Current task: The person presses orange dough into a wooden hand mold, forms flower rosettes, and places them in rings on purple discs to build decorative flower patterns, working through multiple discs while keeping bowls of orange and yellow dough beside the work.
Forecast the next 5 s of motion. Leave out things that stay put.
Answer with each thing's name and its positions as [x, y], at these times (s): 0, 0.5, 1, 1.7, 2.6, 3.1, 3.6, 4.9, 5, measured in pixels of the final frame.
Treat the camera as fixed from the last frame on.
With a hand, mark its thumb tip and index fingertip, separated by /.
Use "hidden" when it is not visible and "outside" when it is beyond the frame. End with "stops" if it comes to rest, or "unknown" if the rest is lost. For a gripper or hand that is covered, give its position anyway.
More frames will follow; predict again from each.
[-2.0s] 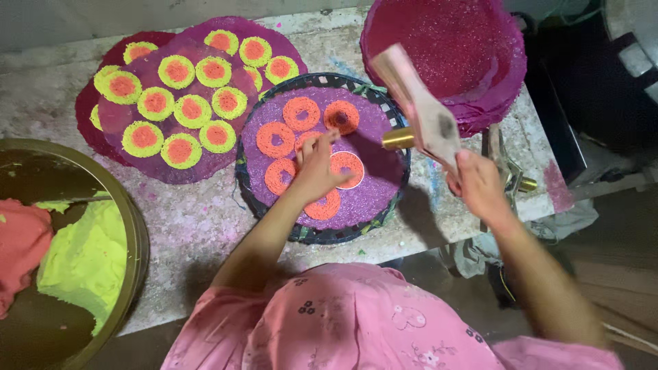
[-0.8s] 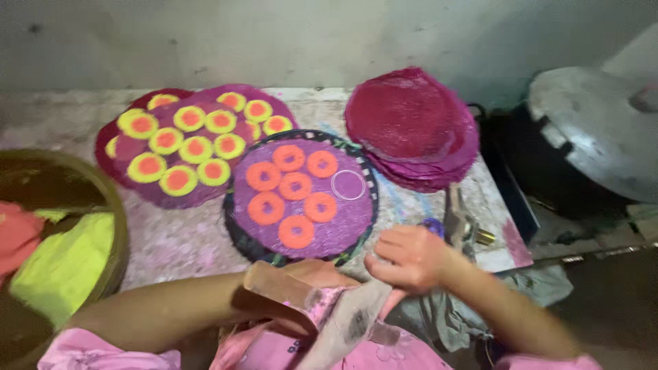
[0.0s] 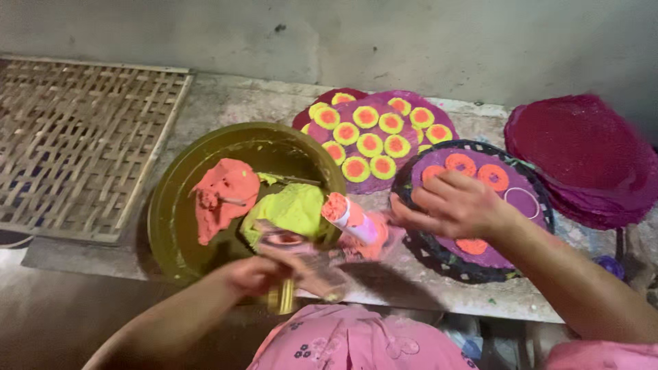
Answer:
light wooden dough press with brass nozzle: [303, 262] [284, 225] [298, 231] [313, 242] [175, 182] [182, 186] [183, 186] [226, 194] [216, 195]
spatula with reddish-brown handle: hidden [233, 205] [233, 205] [233, 205] [233, 205] [211, 195] [239, 246] [172, 185] [190, 190]
left hand: [283, 274]/[314, 266] [303, 237]/[302, 226] [321, 241]/[317, 228] [338, 243]/[329, 235] [199, 176]/[190, 166] [204, 186]/[197, 173] [205, 185]/[199, 174] [236, 210]/[246, 183] [226, 192]/[239, 183]
right hand: [406, 205]/[392, 197] [378, 234]/[344, 216] [411, 254]/[387, 242] [405, 292]/[377, 271] [215, 215]/[220, 202] [268, 219]/[257, 201] [272, 275]/[262, 258] [255, 206]/[250, 190] [267, 208]/[251, 194]

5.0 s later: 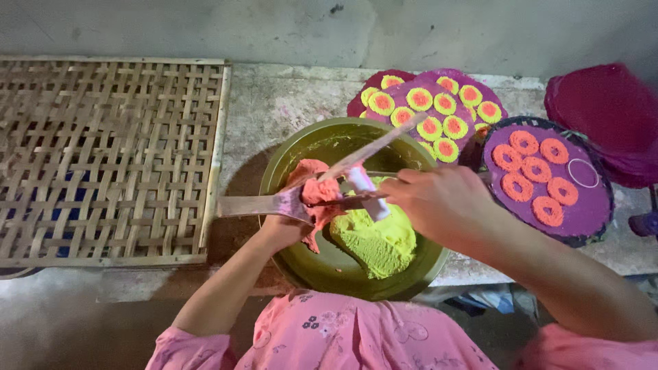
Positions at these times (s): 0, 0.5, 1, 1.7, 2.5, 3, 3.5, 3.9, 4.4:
light wooden dough press with brass nozzle: [300, 195] [292, 194] [290, 191] [295, 189] [272, 157] [277, 151] [226, 141] [322, 189] [428, 253]
spatula with reddish-brown handle: [347, 199] [333, 202] [322, 194] [318, 196] [334, 167] [332, 167] [336, 193] [350, 212] [350, 212]
left hand: [313, 191]/[320, 179] [317, 205]/[306, 159] [300, 182]/[311, 160] [318, 193]/[309, 153] [293, 169]/[279, 137] [295, 160]/[279, 136] [253, 143]/[228, 122] [320, 223]/[344, 199] [437, 278]/[425, 258]
right hand: [404, 206]/[379, 193] [401, 220]/[386, 206] [371, 210]/[362, 193] [350, 207]/[345, 192] [353, 190]/[345, 170] [342, 180]/[333, 161] [351, 201]/[350, 193] [382, 185]/[352, 152] [501, 296]/[516, 273]

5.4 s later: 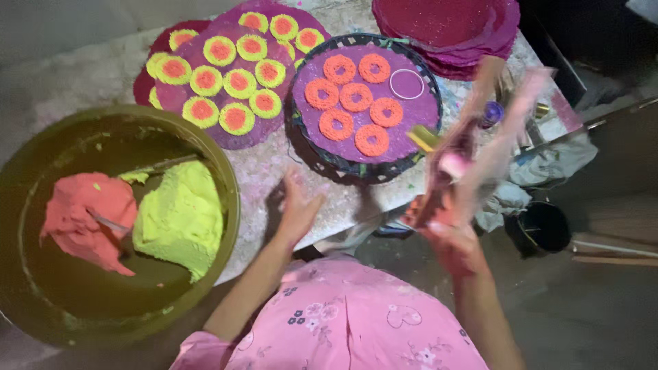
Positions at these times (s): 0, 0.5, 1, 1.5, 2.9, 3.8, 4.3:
light wooden dough press with brass nozzle: [461, 164] [507, 117] [490, 76] [411, 115] [372, 114] [406, 88] [473, 85]
thin white ring: [406, 84] [406, 84] [406, 84] [406, 84] [406, 84] [364, 141] [345, 132]
round black basket tray with purple mesh disc: [364, 107] [361, 106] [342, 105] [348, 95] stops
left hand: [326, 193]/[295, 159] [334, 163]/[303, 146] [290, 146]/[269, 133] [318, 85]/[311, 65] [302, 67]/[313, 71] [373, 150]/[343, 112] [356, 160]/[328, 113]
right hand: [436, 229]/[430, 190] [476, 167]/[473, 130] [482, 120]/[467, 96] [472, 113]/[423, 134] [402, 107]/[409, 132] [452, 87]/[421, 107] [510, 101]/[463, 103]

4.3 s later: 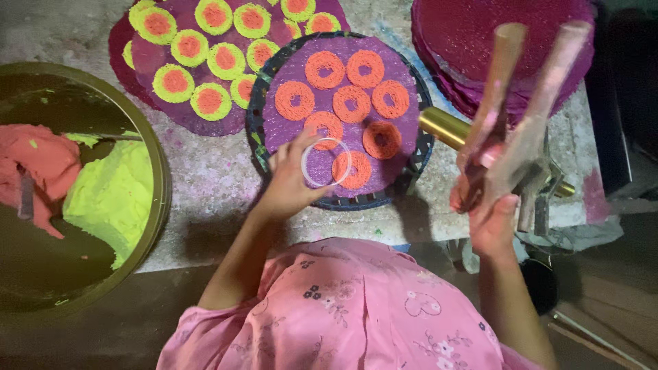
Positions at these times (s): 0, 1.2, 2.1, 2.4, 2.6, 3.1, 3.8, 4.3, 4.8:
light wooden dough press with brass nozzle: [499, 149] [310, 133] [316, 136] [313, 122] [321, 139] [501, 47] [498, 56] stops
dark weathered wooden dough press with brass nozzle: [539, 185] [539, 185] [539, 185] [539, 185] [539, 185] [539, 185] [545, 183] [411, 126] [305, 129]
thin white ring: [326, 162] [303, 164] [303, 164] [303, 164] [303, 164] [294, 175] [252, 230] hidden hidden
left hand: [332, 193]/[314, 134] [190, 100]/[221, 110] [203, 95]/[232, 111] [204, 88]/[233, 92] [241, 121]/[260, 109] [313, 193]/[273, 162] [228, 207]/[213, 196] [284, 90]/[314, 61] [217, 78]/[247, 93]
right hand: [522, 202]/[472, 174] [332, 139]/[354, 163] [338, 138]/[359, 161] [334, 133]/[346, 132] [344, 156]/[356, 147] [504, 72]/[519, 76] [518, 207]/[571, 200] [445, 169]/[436, 195] [349, 136]/[365, 162]

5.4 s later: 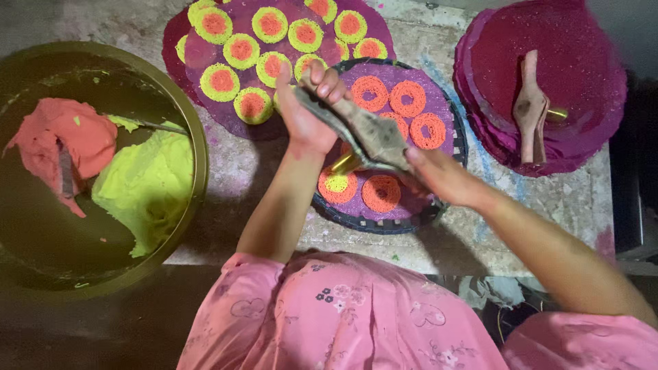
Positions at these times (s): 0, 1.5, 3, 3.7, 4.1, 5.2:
dark weathered wooden dough press with brass nozzle: [372, 139] [353, 70] [173, 357] [145, 281] [137, 213] outside
left hand: [285, 68]/[312, 88] [269, 13]/[295, 32] [177, 310]/[208, 290] [226, 242]/[243, 237] [190, 223]/[184, 192] [60, 181]/[33, 162]
right hand: [411, 151]/[412, 179] [378, 93]/[384, 100] outside/[265, 359] [270, 244]/[229, 220] [250, 279]/[206, 261] [151, 129]/[170, 129]

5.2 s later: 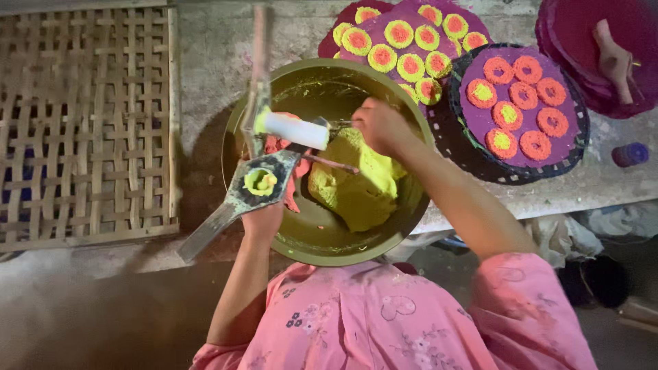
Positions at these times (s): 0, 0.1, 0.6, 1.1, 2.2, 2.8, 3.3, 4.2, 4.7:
dark weathered wooden dough press with brass nozzle: [260, 179] [255, 179] [238, 187] [240, 187] [271, 174] [320, 185] [320, 180] [303, 163] [284, 148]
spatula with reddish-brown handle: [327, 161] [327, 161] [264, 87] [269, 91] stops
metal knife smeared with yellow dough: [344, 125] [344, 125] [344, 114] [344, 101] [382, 197] [361, 193] [355, 194] [340, 170] [327, 116]
left hand: [285, 177]/[270, 162] [281, 176]/[255, 156] [265, 174]/[229, 159] [267, 175]/[231, 158] [291, 162]/[266, 148] [346, 203]/[337, 168] [326, 161]/[329, 142] [312, 165]/[302, 127] [308, 148]/[286, 118]
right hand: [348, 122]/[352, 123] [327, 147]/[342, 153] [244, 79]/[247, 71] [364, 106]/[368, 96] [422, 193]/[411, 191] [394, 204]/[381, 191] [375, 199]/[366, 185] [404, 181]/[387, 162] [384, 151]/[373, 118]

